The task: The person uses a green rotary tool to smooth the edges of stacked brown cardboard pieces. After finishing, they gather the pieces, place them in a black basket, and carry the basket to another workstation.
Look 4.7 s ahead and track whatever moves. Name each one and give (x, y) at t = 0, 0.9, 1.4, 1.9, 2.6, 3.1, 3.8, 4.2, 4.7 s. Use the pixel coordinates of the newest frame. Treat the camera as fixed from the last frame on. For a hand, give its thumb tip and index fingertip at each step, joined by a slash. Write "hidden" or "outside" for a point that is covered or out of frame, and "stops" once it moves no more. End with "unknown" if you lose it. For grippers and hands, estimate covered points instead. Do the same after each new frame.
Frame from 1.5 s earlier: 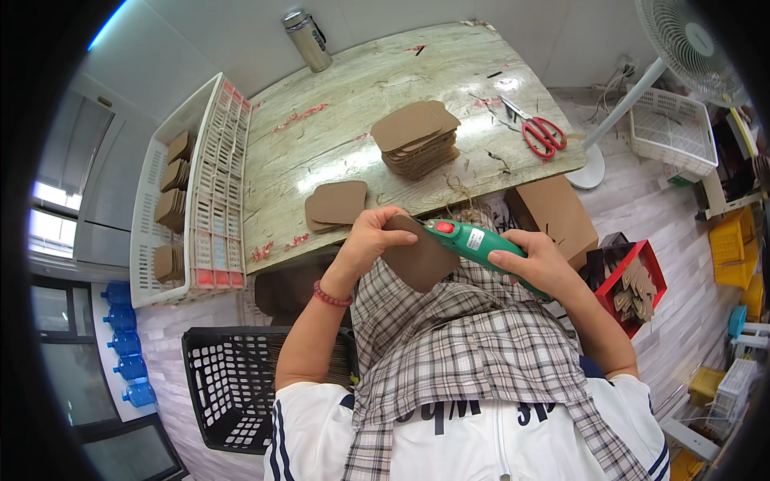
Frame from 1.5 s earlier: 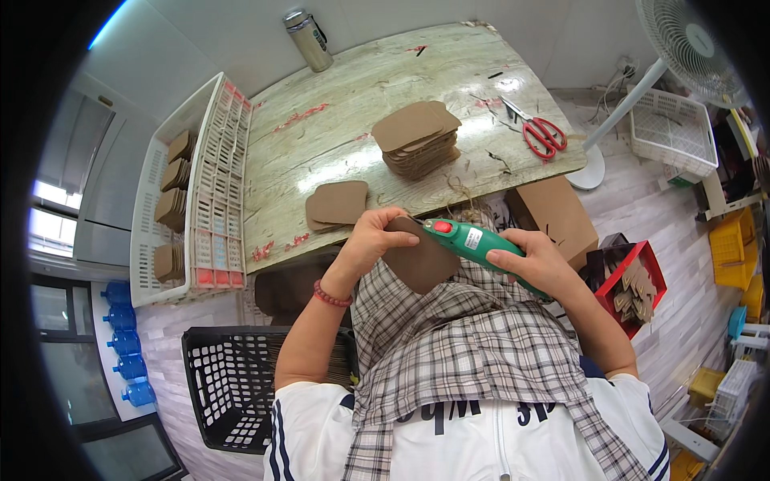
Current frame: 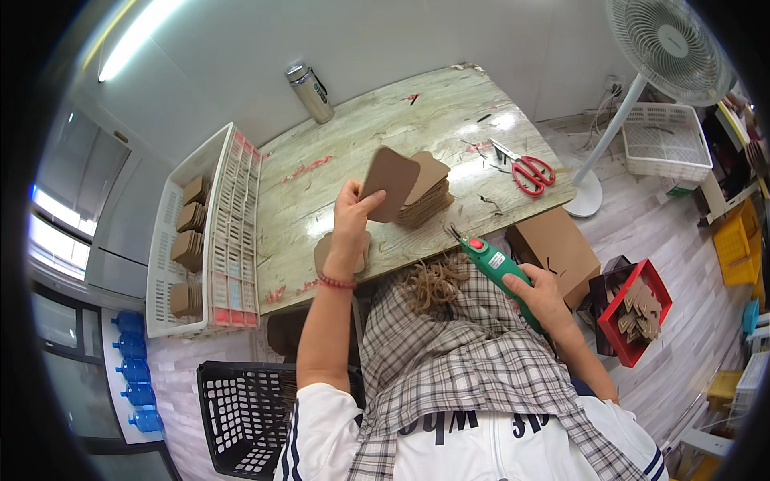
green rotary cutting tool: (500, 268) (504, 248) (514, 238) (516, 272) (506, 275) (499, 288) (479, 275) (496, 272) (504, 268)
brown cardboard piece: (390, 184) (421, 193) (441, 221) (433, 243) (417, 264) (421, 280) (348, 256) (340, 248) (340, 248)
left hand: (379, 192)/(371, 191) (434, 206)/(415, 187) (449, 236)/(436, 212) (423, 257)/(427, 232) (408, 260)/(402, 245) (417, 268)/(413, 254) (341, 249)/(328, 222) (394, 191)/(379, 173) (413, 188)/(398, 167)
right hand: (506, 278)/(506, 283) (508, 258)/(505, 264) (521, 247)/(515, 254) (520, 283)/(522, 280) (514, 282)/(514, 291) (504, 297)/(506, 297) (485, 282)/(485, 286) (503, 280)/(504, 287) (510, 277)/(510, 285)

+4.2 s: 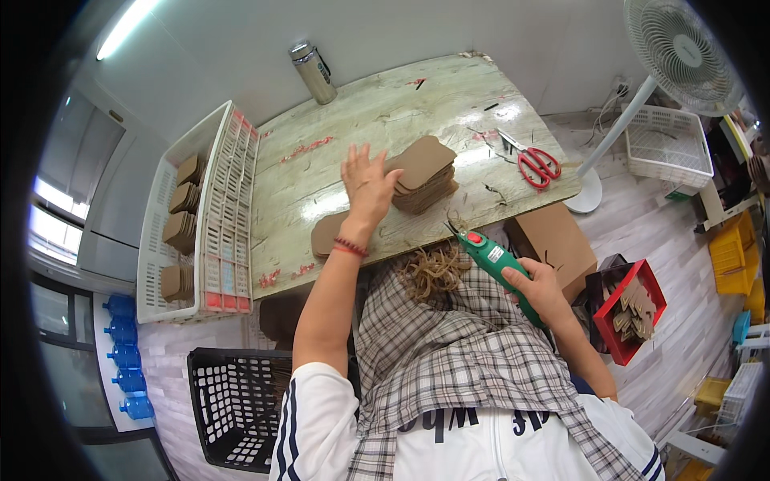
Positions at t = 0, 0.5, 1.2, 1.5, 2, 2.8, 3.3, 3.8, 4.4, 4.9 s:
green rotary cutting tool: (499, 263) (508, 260) (508, 250) (503, 241) (500, 235) (520, 257) (512, 258) (510, 269) (503, 280) (488, 279)
brown cardboard piece: (421, 161) (430, 161) (402, 165) (401, 172) (423, 185) (434, 221) (446, 247) (413, 251) (416, 267) (431, 285)
left hand: (396, 175)/(381, 157) (416, 174)/(401, 151) (404, 177)/(397, 164) (406, 183)/(396, 171) (434, 198)/(421, 179) (426, 234)/(428, 204) (433, 260)/(440, 233) (403, 245)/(398, 233) (409, 253)/(407, 240) (427, 273)/(429, 224)
right hand: (506, 272)/(506, 279) (514, 268)/(512, 277) (512, 259)/(510, 266) (508, 253)/(506, 258) (505, 247)/(503, 253) (526, 266)/(525, 270) (516, 271)/(516, 269) (516, 277)/(514, 281) (508, 290)/(509, 288) (492, 288)/(494, 285)

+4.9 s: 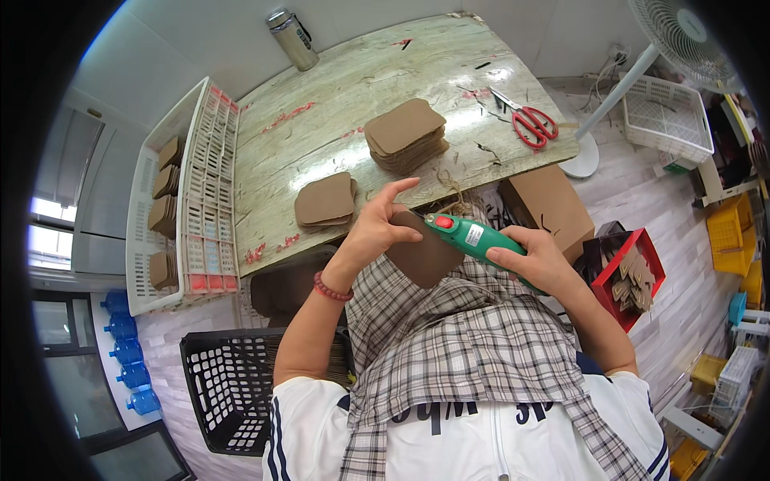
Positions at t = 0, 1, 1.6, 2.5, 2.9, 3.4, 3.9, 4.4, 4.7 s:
green rotary cutting tool: (485, 243) (505, 226) (500, 203) (507, 193) (519, 222) (507, 224) (501, 236) (499, 245) (493, 246)
brown cardboard piece: (422, 250) (323, 198) stops
brown cardboard piece: (403, 125) (414, 123) (385, 127) (428, 167) (424, 183) (432, 219) (394, 220) (401, 229) (409, 238)
left hand: (418, 237)/(420, 184) (399, 138)/(381, 119) (396, 142)/(386, 129) (438, 180)/(429, 162) (416, 200)/(418, 171) (421, 232)/(428, 202) (382, 206)/(376, 198) (393, 215)/(391, 204) (405, 226)/(404, 214)
right hand: (489, 253)/(491, 250) (510, 237)/(510, 244) (506, 217)/(503, 219) (512, 204)/(507, 209) (525, 234)/(524, 233) (512, 238)/(512, 235) (509, 246)/(507, 250) (505, 257)/(506, 255) (500, 260)/(501, 253)

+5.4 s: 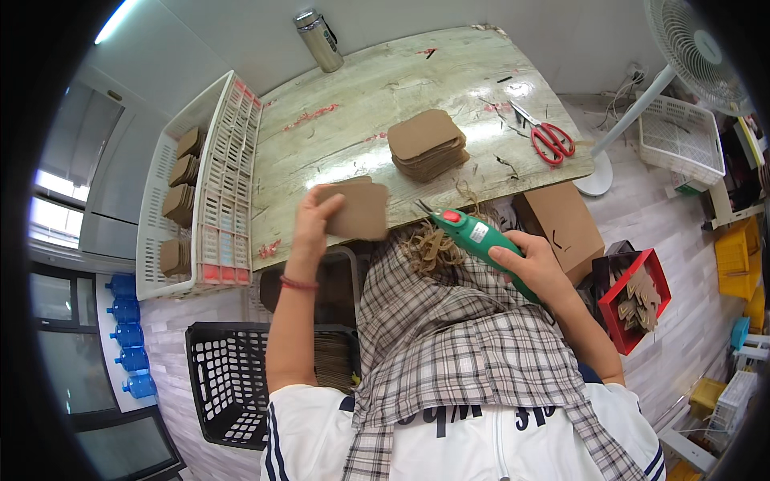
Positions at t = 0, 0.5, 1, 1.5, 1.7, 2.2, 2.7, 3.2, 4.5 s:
green rotary cutting tool: (487, 242) (510, 239) (514, 236) (515, 232) (515, 221) (513, 215) (530, 201) (527, 237) (513, 253)
brown cardboard piece: (423, 133) (423, 133) (431, 133) (427, 129) (423, 131) (435, 143) (462, 167) (452, 196) (429, 232)
left hand: (348, 203)/(346, 188) (409, 150)/(397, 126) (413, 150)/(396, 130) (412, 142)/(407, 131) (412, 146)/(408, 134) (434, 158)/(423, 142) (460, 186)/(450, 164) (434, 210)/(439, 187) (413, 214)/(413, 201)
right hand: (491, 252)/(491, 254) (516, 249)/(517, 258) (519, 246)/(521, 258) (521, 241)/(520, 250) (520, 231)/(518, 238) (515, 227)/(514, 232) (534, 212)/(528, 219) (532, 249)/(534, 247) (520, 262)/(521, 265)

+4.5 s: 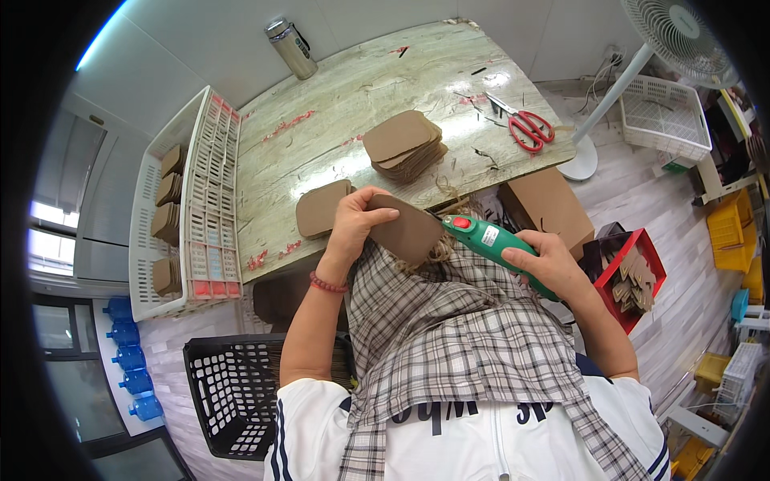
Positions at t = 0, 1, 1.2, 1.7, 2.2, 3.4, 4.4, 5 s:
green rotary cutting tool: (498, 244) (485, 230) (491, 232) (502, 227) (498, 209) (515, 210) (506, 232) (495, 242)
brown cardboard piece: (404, 231) (315, 209) (321, 207) stops
brown cardboard piece: (398, 135) (398, 135) (398, 135) (399, 131) (394, 136) (430, 183) (407, 220) (403, 233)
left hand: (395, 213)/(393, 200) (306, 200)/(300, 186) (332, 174)/(314, 149) (384, 150)/(366, 134) (402, 151)/(389, 137) (425, 199)/(423, 172) (399, 214)/(392, 203) (400, 216)/(399, 206)
right hand: (504, 253)/(507, 256) (492, 239)/(493, 245) (498, 240)/(501, 249) (508, 237)/(509, 246) (503, 221)/(501, 223) (522, 222)/(518, 224) (512, 239)/(510, 247) (501, 252)/(504, 253)

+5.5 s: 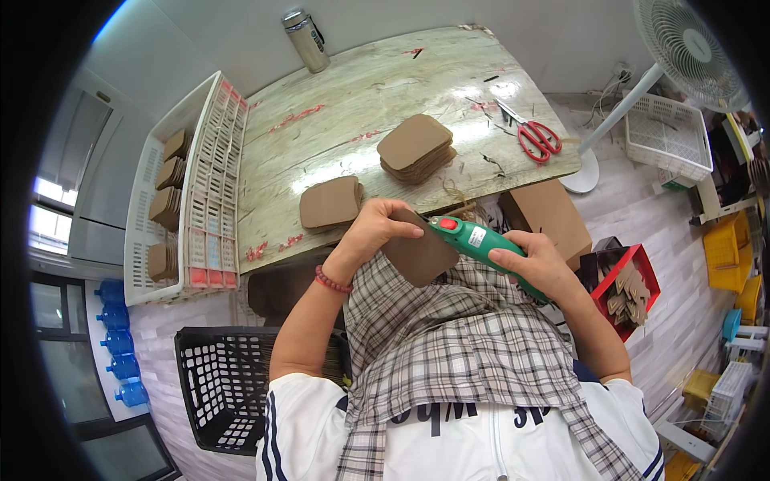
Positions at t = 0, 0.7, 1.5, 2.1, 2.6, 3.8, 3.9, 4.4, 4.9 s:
green rotary cutting tool: (486, 245) (492, 234) (502, 220) (503, 210) (512, 204) (526, 233) (524, 237) (512, 236) (502, 250)
brown cardboard piece: (419, 249) (333, 197) stops
brown cardboard piece: (414, 141) (414, 141) (398, 140) (424, 152) (431, 166) (437, 193) (438, 200) (430, 228) (405, 231)
left hand: (419, 233)/(418, 222) (340, 168)/(325, 145) (405, 155)/(396, 142) (435, 168)/(423, 151) (440, 186)/(428, 166) (425, 208)/(430, 182) (426, 214)/(431, 189) (415, 232)/(421, 210) (394, 214)/(393, 204)
right hand: (491, 256)/(494, 256) (498, 242)/(497, 248) (506, 230)/(504, 236) (507, 222)/(504, 226) (516, 216)/(511, 221) (531, 245)/(531, 247) (529, 247)/(530, 252) (519, 247)/(517, 252) (508, 260)/(508, 264)

